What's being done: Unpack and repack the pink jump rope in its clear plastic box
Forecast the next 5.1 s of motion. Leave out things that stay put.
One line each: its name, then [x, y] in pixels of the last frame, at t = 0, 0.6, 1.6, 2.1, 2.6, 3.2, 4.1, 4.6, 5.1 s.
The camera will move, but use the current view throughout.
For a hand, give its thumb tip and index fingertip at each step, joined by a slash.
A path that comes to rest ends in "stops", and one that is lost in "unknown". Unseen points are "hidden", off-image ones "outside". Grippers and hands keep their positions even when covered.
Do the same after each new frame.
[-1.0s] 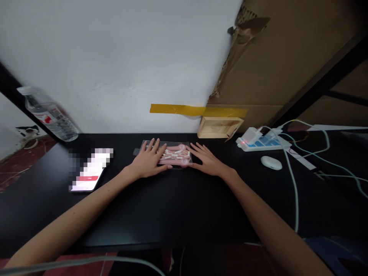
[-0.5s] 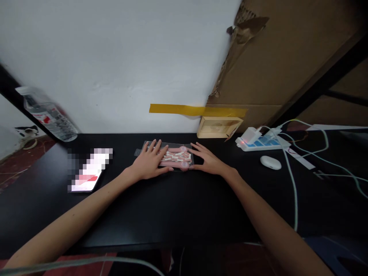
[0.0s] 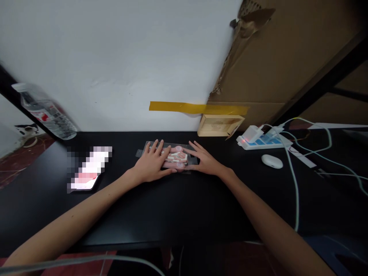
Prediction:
clear plastic box: [168, 156] [169, 157] [164, 152] [164, 152] [163, 154] [162, 156] [161, 155] [160, 154] [163, 158]
left hand: [174, 170]/[170, 147] [176, 172]/[172, 148] [171, 164]/[165, 143] [172, 165]/[165, 143] [172, 165]/[165, 142] [170, 170]/[169, 144] [169, 167]/[169, 145] [170, 166]/[169, 145] [168, 160]/[168, 147]
right hand: [184, 169]/[182, 148] [184, 169]/[181, 151] [191, 162]/[184, 151] [184, 162]/[185, 145] [189, 156]/[184, 144] unknown

